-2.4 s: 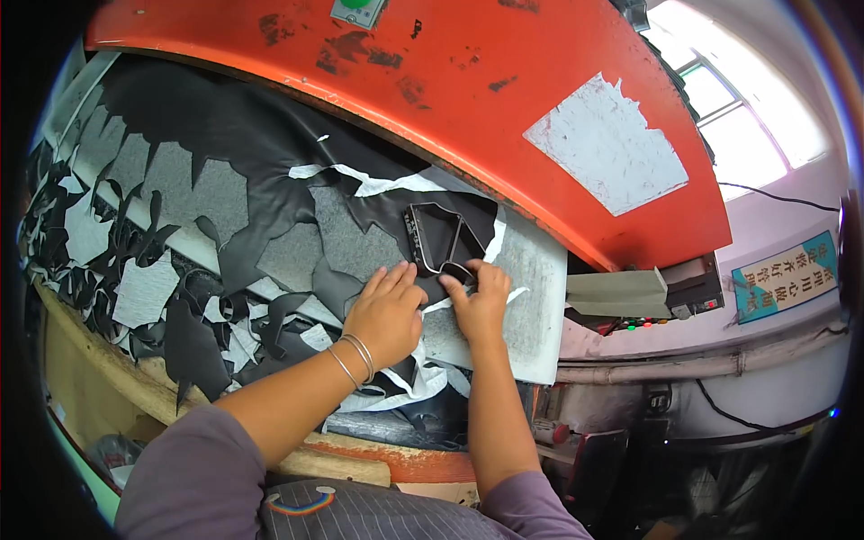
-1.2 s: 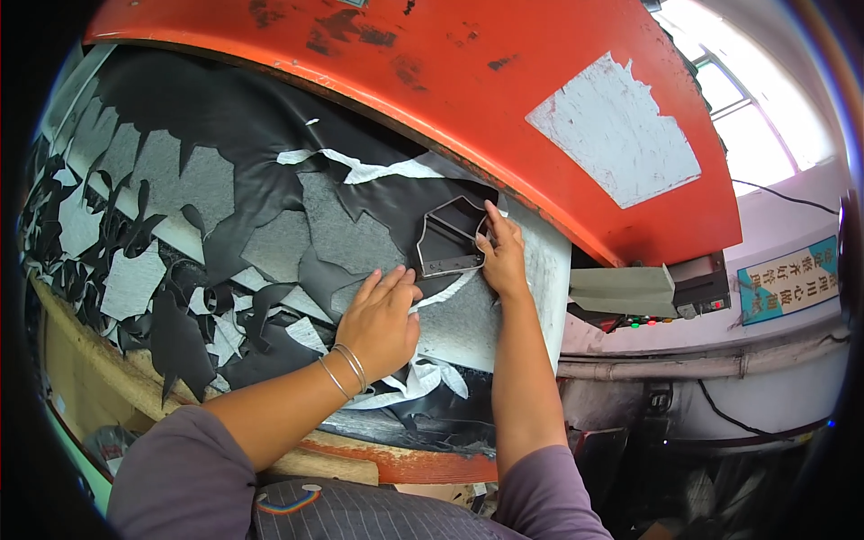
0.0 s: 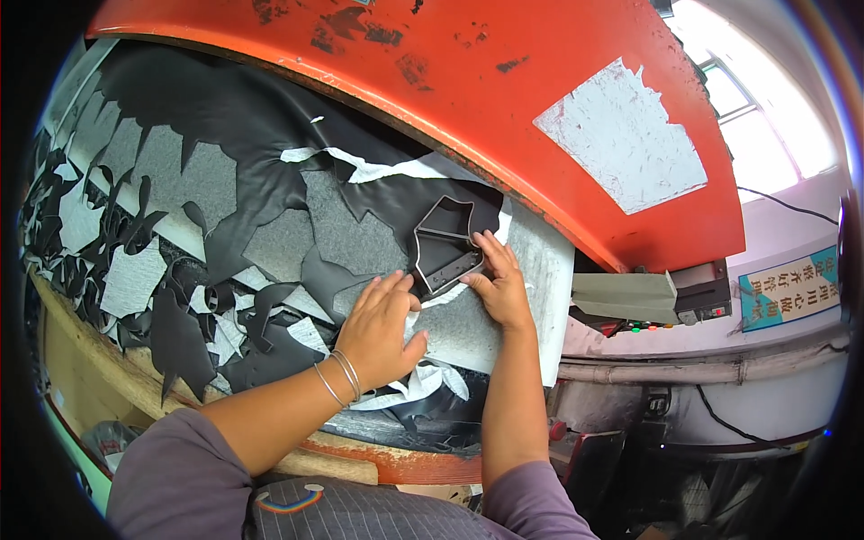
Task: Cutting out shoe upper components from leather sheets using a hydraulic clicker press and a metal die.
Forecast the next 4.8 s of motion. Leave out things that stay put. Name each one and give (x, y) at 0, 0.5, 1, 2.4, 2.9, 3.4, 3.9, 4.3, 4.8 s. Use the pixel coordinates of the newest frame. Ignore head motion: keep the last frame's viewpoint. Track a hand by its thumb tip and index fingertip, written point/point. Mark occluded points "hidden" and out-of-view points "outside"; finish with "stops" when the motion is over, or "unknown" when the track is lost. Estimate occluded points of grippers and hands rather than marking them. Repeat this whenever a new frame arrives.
angular metal cutting die: (447, 247) (447, 250) (451, 253) hidden hidden hidden (449, 237) (496, 358) (448, 387)
stack of black cut leather pieces: hidden hidden hidden (212, 297) (284, 342) (316, 377) (380, 458) (458, 341) (394, 402)
right hand: (460, 279)/(475, 236) (462, 279)/(478, 250) (467, 283)/(483, 257) (302, 7)/outside (289, 440)/(315, 404) (299, 437)/(312, 408) (423, 251)/(460, 238) (492, 363)/(486, 316) (440, 421)/(449, 389)

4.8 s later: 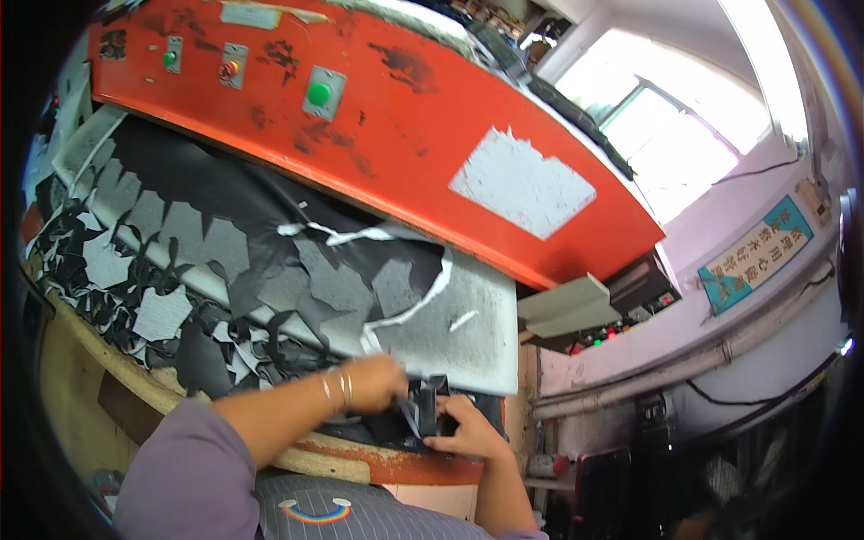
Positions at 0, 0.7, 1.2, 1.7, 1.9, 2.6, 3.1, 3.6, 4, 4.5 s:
angular metal cutting die: (429, 406) (436, 429) stops
half-moon metal cutting die: hidden outside (356, 1) (360, 170) (397, 276) (396, 267) (393, 258) (389, 256) (390, 257) (401, 268)
stack of black cut leather pieces: (385, 421) (274, 389) (256, 390) stops
left hand: (385, 406)/(396, 405) (291, 399)/(275, 363) (285, 406)/(269, 364) (275, 436)/(278, 396) (267, 438)/(269, 398) (356, 296)/(359, 261) (352, 284)/(356, 251) (346, 280)/(353, 247) stops
right hand: (431, 445)/(435, 416) (437, 250)/(436, 213) (380, 19)/(381, 1) (376, 253)/(402, 217) (365, 312)/(383, 295) (428, 285)/(445, 263) (424, 279)/(442, 259) (423, 278)/(437, 261) (425, 279)/(435, 258) (421, 260)/(417, 249)

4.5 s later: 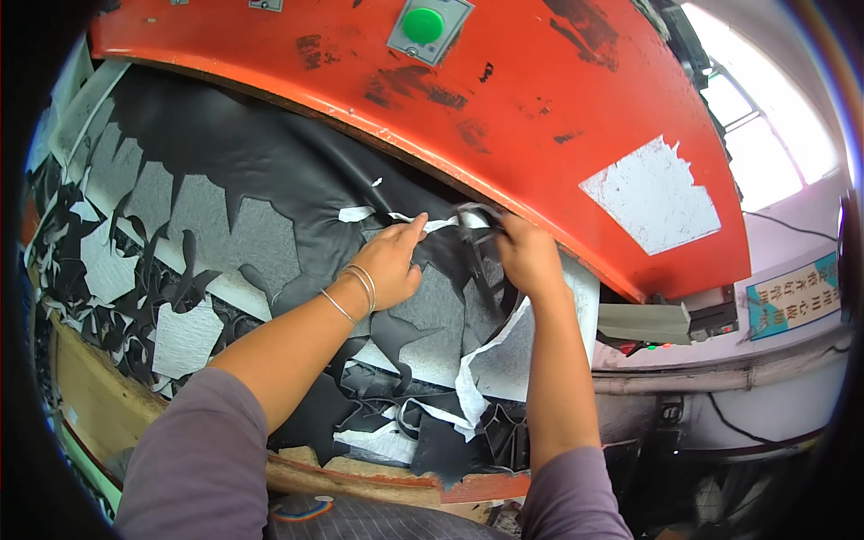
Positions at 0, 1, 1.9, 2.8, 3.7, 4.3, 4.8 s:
half-moon metal cutting die: (486, 259) (456, 241) (470, 242) (464, 237) (512, 321) (503, 256) (490, 251)
left hand: (416, 267)/(425, 214) (404, 254)/(410, 231) (402, 253)/(413, 222) (392, 253)/(406, 230) (452, 332)/(460, 310) (434, 345)/(437, 337) (455, 276)/(459, 239)
right hand: (503, 242)/(499, 227) (483, 251)/(490, 244) (508, 261)/(536, 237) (468, 244)/(500, 240) (518, 344)/(529, 334) (516, 276)/(522, 268) (508, 270)/(518, 253)

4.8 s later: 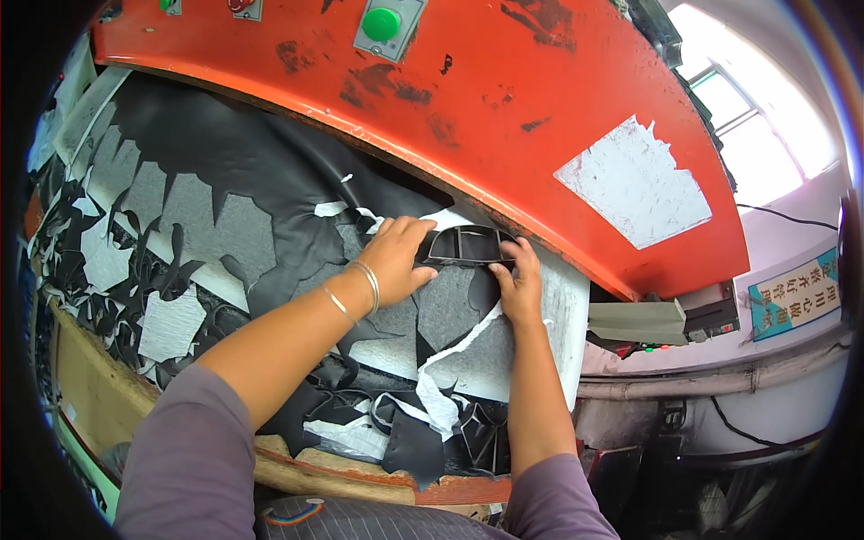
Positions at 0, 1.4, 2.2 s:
half-moon metal cutting die: (467, 246) (450, 233) (479, 243)
left hand: (433, 272)/(435, 234) (403, 251)/(410, 211) (438, 261)/(433, 216)
right hand: (492, 269)/(503, 251) (491, 258)/(503, 237) (508, 272)/(521, 264)

